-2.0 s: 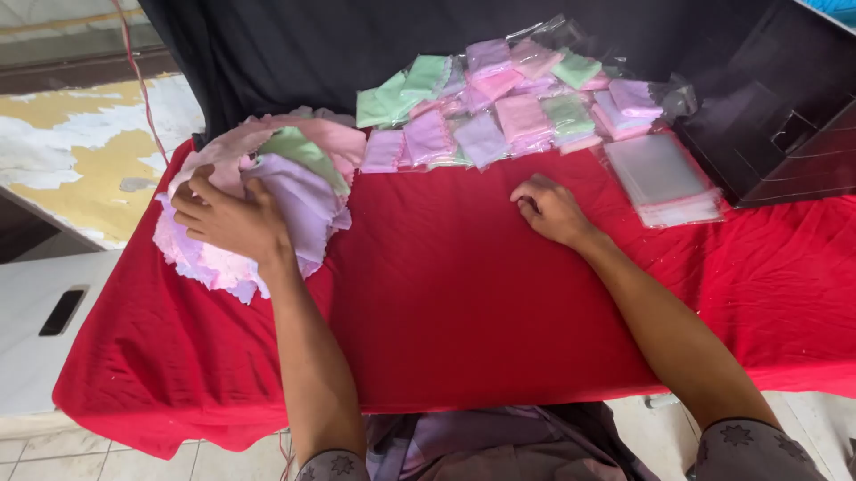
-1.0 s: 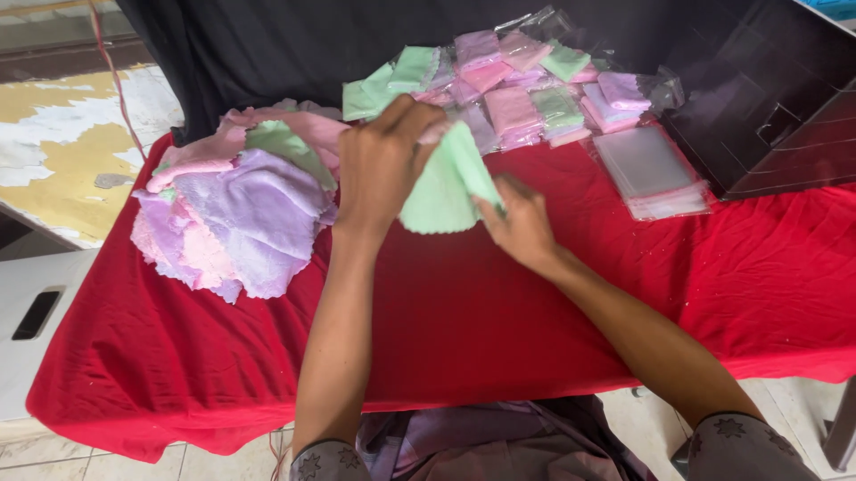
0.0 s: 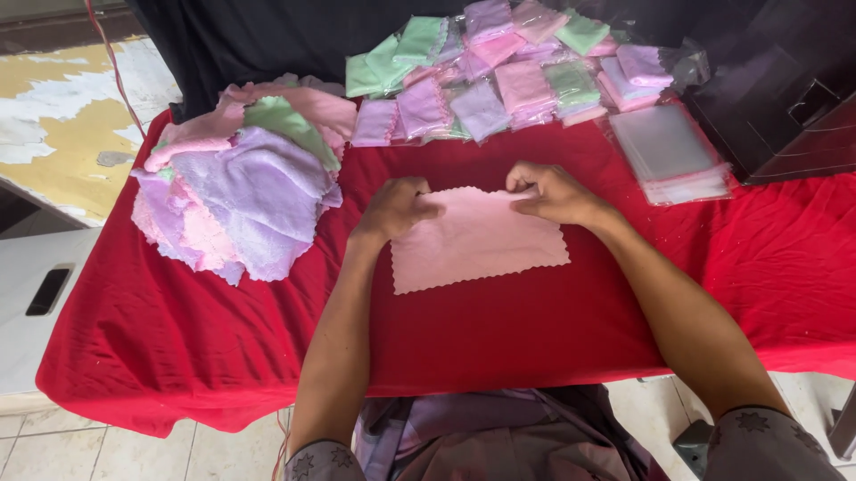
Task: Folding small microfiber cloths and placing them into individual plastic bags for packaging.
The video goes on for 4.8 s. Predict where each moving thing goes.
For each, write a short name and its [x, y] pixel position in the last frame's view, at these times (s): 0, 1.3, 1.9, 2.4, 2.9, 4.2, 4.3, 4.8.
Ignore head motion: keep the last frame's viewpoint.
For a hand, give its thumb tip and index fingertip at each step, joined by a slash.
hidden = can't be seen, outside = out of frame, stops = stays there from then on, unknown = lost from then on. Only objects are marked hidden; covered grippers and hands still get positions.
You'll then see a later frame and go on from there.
green and pink microfiber cloth: [479, 240] [472, 212] [455, 215] [487, 206] [485, 203] [491, 205] [491, 204] [500, 203]
left hand: [438, 217]/[431, 205] [436, 200]/[419, 173] [406, 188]/[399, 179] [422, 173]/[432, 162] [442, 179]/[443, 151] [448, 180]/[461, 165] [450, 178]/[456, 160] [467, 193]/[476, 185]
right hand: [514, 209]/[509, 191] [506, 195]/[505, 162] [496, 206]/[479, 174] [456, 251]/[440, 216] [491, 223]/[483, 232] [502, 249]/[485, 258] [504, 250]/[487, 258] [460, 279]/[438, 239]

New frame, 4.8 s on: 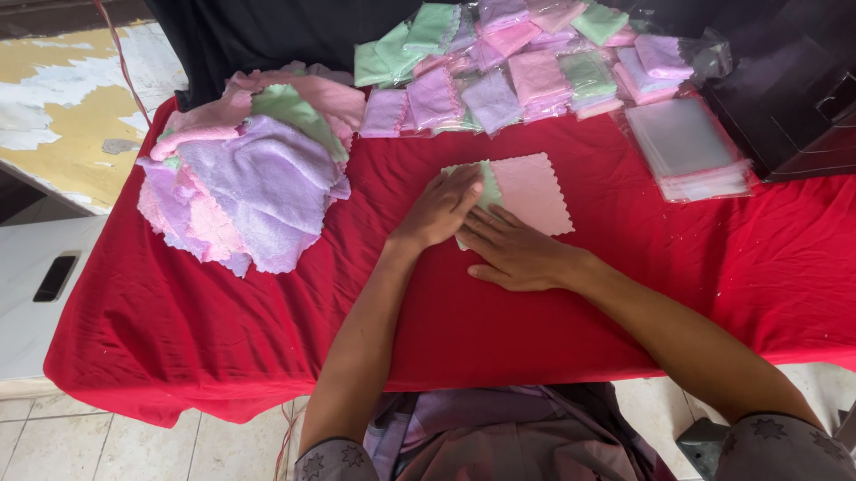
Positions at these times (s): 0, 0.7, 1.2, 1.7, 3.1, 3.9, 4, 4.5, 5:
green and pink microfiber cloth: [512, 196] [503, 196] [480, 201] [475, 197] [480, 208] [477, 194] [478, 197] [481, 218] [481, 218]
left hand: [479, 185]/[487, 177] [494, 212]/[477, 170] [476, 158]/[459, 141] [452, 172]/[444, 151] [484, 176]/[447, 144] [476, 185]/[473, 161] [471, 176]/[472, 159] [453, 225]/[478, 217] [455, 223]/[480, 218]
right hand: [470, 274]/[447, 232] [532, 212]/[548, 166] [497, 217]/[492, 191] [477, 235]/[469, 238] [516, 199]/[497, 176] [486, 169]/[482, 166] [491, 175]/[486, 167] [504, 214]/[492, 213] [512, 209]/[494, 212]

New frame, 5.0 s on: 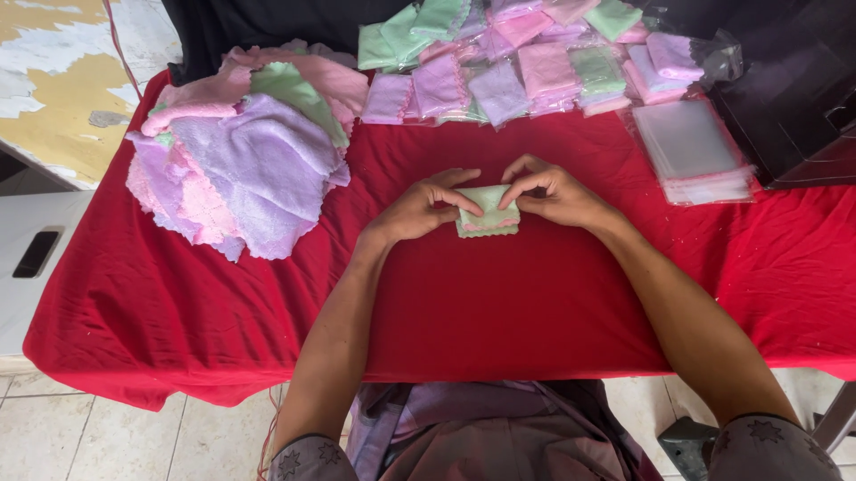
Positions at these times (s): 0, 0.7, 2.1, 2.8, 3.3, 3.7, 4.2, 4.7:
clear plastic bag: [685, 140] [685, 140] [687, 136] [493, 151] stops
left hand: [460, 215]/[486, 211] [487, 194]/[478, 165] [444, 162]/[443, 149] [461, 157]/[451, 163] [472, 162]/[450, 168] [462, 157]/[453, 152] [465, 160]/[452, 166] [465, 155]/[456, 156]
right hand: [518, 203]/[499, 206] [482, 204]/[475, 174] [655, 128]/[677, 90] [529, 175]/[534, 169] [535, 154]/[533, 155] [533, 160]/[521, 149] [535, 155]/[516, 152] [537, 153]/[518, 144]

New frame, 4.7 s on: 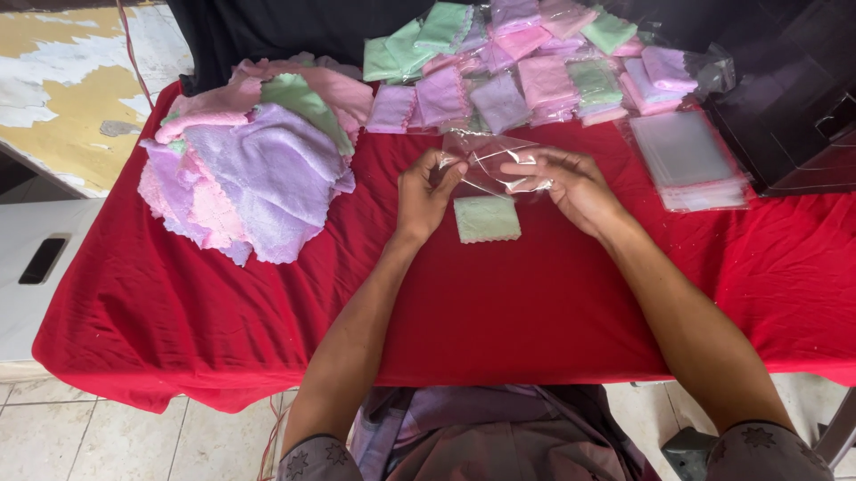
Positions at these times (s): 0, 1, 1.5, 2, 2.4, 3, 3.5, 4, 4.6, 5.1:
green and pink microfiber cloth: [487, 218] [482, 220] [486, 220] [480, 209] [482, 198] [476, 205] [473, 214] [483, 208] [461, 182] [455, 181]
clear plastic bag: [492, 162] [428, 168] [422, 171] [422, 161] [435, 164] [460, 148] [474, 150] [466, 159] [447, 162] [447, 161]
left hand: [467, 165]/[459, 166] [416, 138]/[396, 123] [407, 135]/[375, 111] [434, 146]/[388, 110] [449, 161]/[428, 125] [463, 156]/[476, 137] [474, 182]/[493, 138] [486, 196]/[484, 147] [396, 133]/[459, 134] [405, 155]/[460, 144]
right hand: [537, 163]/[518, 154] [490, 210]/[475, 193] [494, 225]/[498, 193] [491, 204]/[496, 172] [496, 193]/[509, 166] [486, 199]/[505, 167] [481, 207]/[498, 168] [495, 181]/[518, 161] [471, 223]/[459, 176] [458, 230]/[445, 181]

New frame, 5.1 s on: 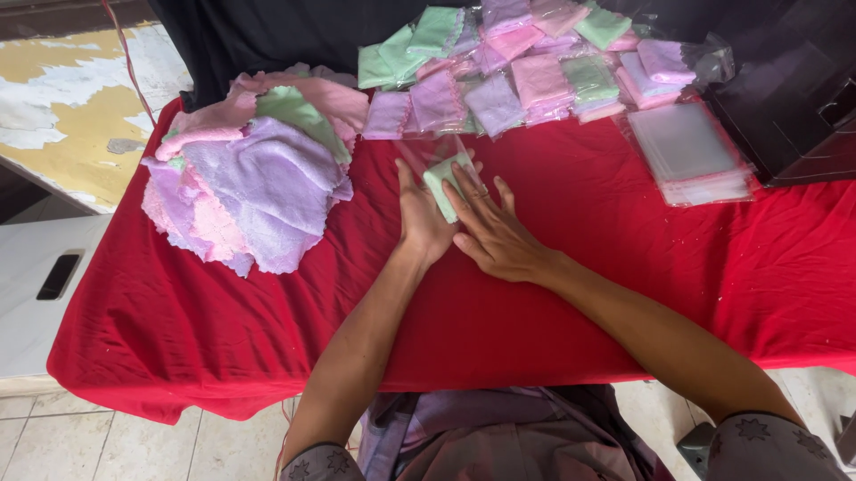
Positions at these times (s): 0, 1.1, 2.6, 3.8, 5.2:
green and pink microfiber cloth: [451, 184] [446, 180] [448, 171] [452, 154] [608, 66]
clear plastic bag: [439, 166] [446, 173] [458, 181] [458, 139] [610, 61]
left hand: [399, 161]/[455, 147] [408, 154]/[462, 142] [406, 151]/[458, 141] [447, 163]/[441, 150] [463, 193]/[463, 180]
right hand: [455, 233]/[440, 185] [456, 232]/[440, 183] [462, 231]/[440, 184] [483, 210]/[470, 164] [616, 80]/[604, 84]

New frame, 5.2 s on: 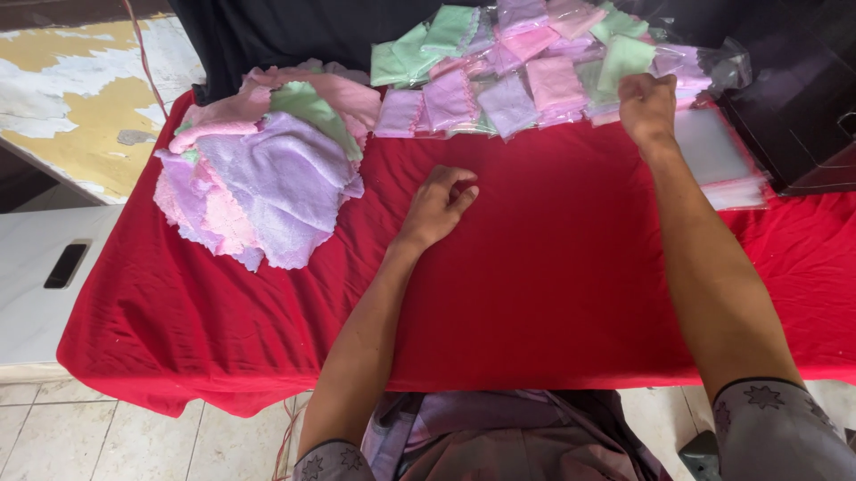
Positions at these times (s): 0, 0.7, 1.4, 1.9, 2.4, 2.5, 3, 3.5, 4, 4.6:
pink and lilac microfiber cloth: [222, 116] [222, 116] [222, 116] [240, 81] [418, 147] [476, 186] [495, 196] [505, 182] [495, 203] [503, 179]
left hand: [474, 190]/[474, 178] [458, 190]/[458, 183] [317, 102]/[308, 88] [211, 72]/[219, 72] [428, 98]/[444, 97] [486, 139]/[497, 131] [441, 160]/[449, 155] [410, 119]/[414, 139] [419, 157]/[417, 171] [411, 143]/[415, 160]
right hand: [630, 81]/[618, 85] [595, 143]/[598, 131] [576, 158]/[570, 152] [576, 158]/[567, 156] [524, 172]/[527, 146] [498, 196]/[518, 137] [544, 182]/[535, 176] [597, 139]/[593, 139] [569, 158]/[563, 155] [598, 137]/[586, 160]

